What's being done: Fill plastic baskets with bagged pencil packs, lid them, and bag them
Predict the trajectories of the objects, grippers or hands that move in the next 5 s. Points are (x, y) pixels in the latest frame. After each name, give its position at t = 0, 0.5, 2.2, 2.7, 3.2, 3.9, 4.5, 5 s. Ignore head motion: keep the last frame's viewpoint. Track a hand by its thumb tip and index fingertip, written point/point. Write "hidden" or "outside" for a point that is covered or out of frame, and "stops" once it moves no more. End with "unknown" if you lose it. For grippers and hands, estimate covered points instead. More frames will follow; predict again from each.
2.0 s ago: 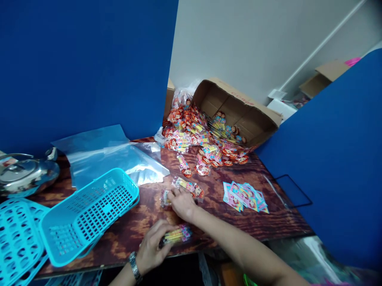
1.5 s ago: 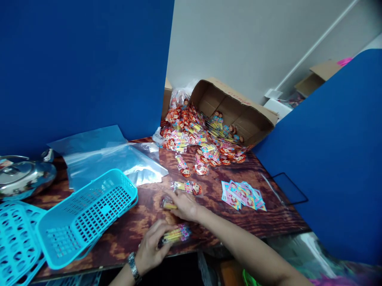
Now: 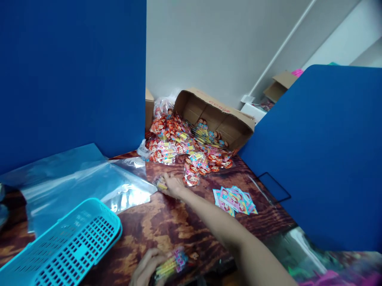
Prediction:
stack of bagged pencil packs: (172, 265) (172, 263) (170, 253) hidden hidden (173, 259) stops
small bunch of bagged pencil packs: (164, 184) (165, 218) hidden hidden hidden hidden hidden hidden
small bunch of bagged pencil packs: hidden hidden hidden hidden (175, 197) (171, 203) (165, 206) (166, 212)
loose bagged pencil packs: (192, 174) (192, 174) (192, 174) (195, 173) (188, 182) (178, 188) stops
left hand: (164, 274)/(168, 259) (163, 273)/(166, 260) (157, 254)/(159, 231) unknown
right hand: (161, 192)/(163, 176) (170, 230)/(159, 201) (177, 262)/(165, 235) (186, 170)/(186, 162) (191, 207)/(174, 197) (173, 209)/(174, 205) (171, 209)/(162, 201) (171, 216)/(168, 214)

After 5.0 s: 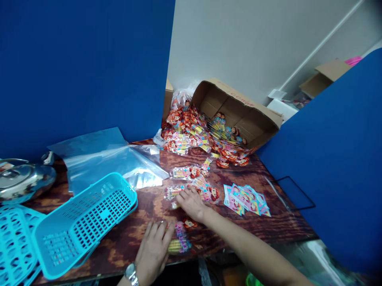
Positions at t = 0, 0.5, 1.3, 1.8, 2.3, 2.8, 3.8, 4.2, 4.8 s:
small bunch of bagged pencil packs: (175, 197) (172, 199) (178, 185) (198, 200) (197, 205) (173, 215) hidden hidden hidden
right hand: (180, 201)/(177, 199) (173, 201)/(167, 193) (179, 190)/(177, 182) (202, 206)/(200, 198) (196, 212)/(189, 201) (176, 226)/(166, 196) (179, 231)/(170, 206) (180, 230)/(171, 208) (180, 232)/(172, 210)

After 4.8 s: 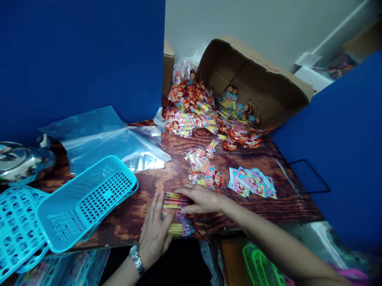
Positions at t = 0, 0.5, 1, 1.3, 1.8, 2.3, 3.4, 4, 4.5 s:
small bunch of bagged pencil packs: (206, 180) (206, 180) (201, 182) (202, 185) (210, 170) (205, 150) (213, 144) (170, 180) (174, 190)
left hand: (165, 229)/(176, 210) (175, 225)/(182, 194) (170, 227)/(178, 198) (169, 231)/(178, 201) (168, 231)/(177, 202) (168, 230)/(177, 201) (169, 233)/(177, 201) (169, 239)/(178, 205) (163, 238)/(176, 206)
right hand: (181, 214)/(173, 193) (180, 221)/(171, 195) (202, 170)/(203, 162) (203, 187)/(205, 183) (205, 168)/(208, 165) (198, 150)/(201, 150) (205, 138)/(208, 137) (171, 187)/(162, 165) (181, 196)/(174, 185)

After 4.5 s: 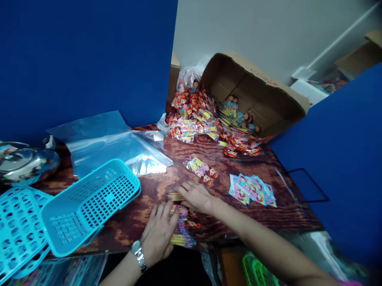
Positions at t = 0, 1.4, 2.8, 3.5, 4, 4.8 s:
stack of bagged pencil packs: (182, 224) (181, 218) (178, 216) (175, 216) (180, 214) (182, 210)
left hand: (164, 245)/(177, 212) (164, 235)/(181, 202) (169, 227)/(168, 192) (177, 230)/(171, 194) (176, 227)/(179, 187) (173, 225)/(180, 187)
right hand: (183, 202)/(176, 190) (180, 202)/(176, 192) (182, 256)/(166, 196) (182, 231)/(169, 194) (181, 228)/(170, 191) (202, 216)/(213, 198)

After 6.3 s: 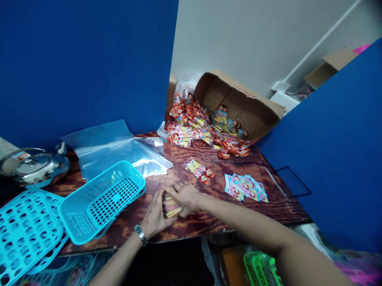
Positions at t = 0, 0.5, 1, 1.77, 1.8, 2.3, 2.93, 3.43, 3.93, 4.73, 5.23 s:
turquoise plastic basket: (102, 201) (102, 201) (116, 200) (119, 195) (119, 195) (117, 192) (122, 193) stops
stack of bagged pencil packs: (175, 203) (174, 193) (106, 202) (114, 201) (115, 201) (109, 196) (111, 202) (111, 202) (116, 199) stops
left hand: (174, 215)/(166, 188) (87, 235)/(58, 219) (67, 223)/(55, 217) (83, 219)/(71, 210) (84, 219)/(71, 210) (81, 211)/(70, 199) (83, 221)/(71, 208) (81, 224)/(71, 211) (66, 222)/(79, 213) (77, 225)/(83, 218) (71, 230)/(71, 224)
right hand: (182, 216)/(163, 186) (173, 208)/(166, 162) (114, 213)/(76, 183) (120, 214)/(83, 195) (120, 213)/(83, 195) (110, 202)/(79, 193) (111, 214)/(80, 218) (105, 223)/(96, 223) unknown

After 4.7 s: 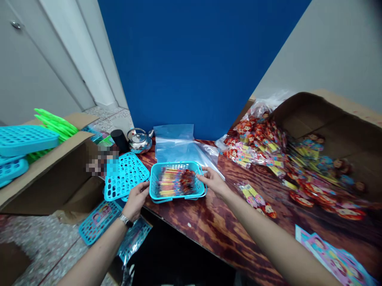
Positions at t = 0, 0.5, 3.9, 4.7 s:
turquoise plastic basket: (178, 181) (177, 181) (204, 199) (190, 198)
left hand: (155, 185)/(155, 183) (150, 187)/(150, 183) (91, 144)/(82, 131) (178, 196)/(190, 184)
right hand: (197, 175)/(199, 170) (197, 175)/(200, 169) (223, 197)/(227, 195) (221, 193)/(216, 186)

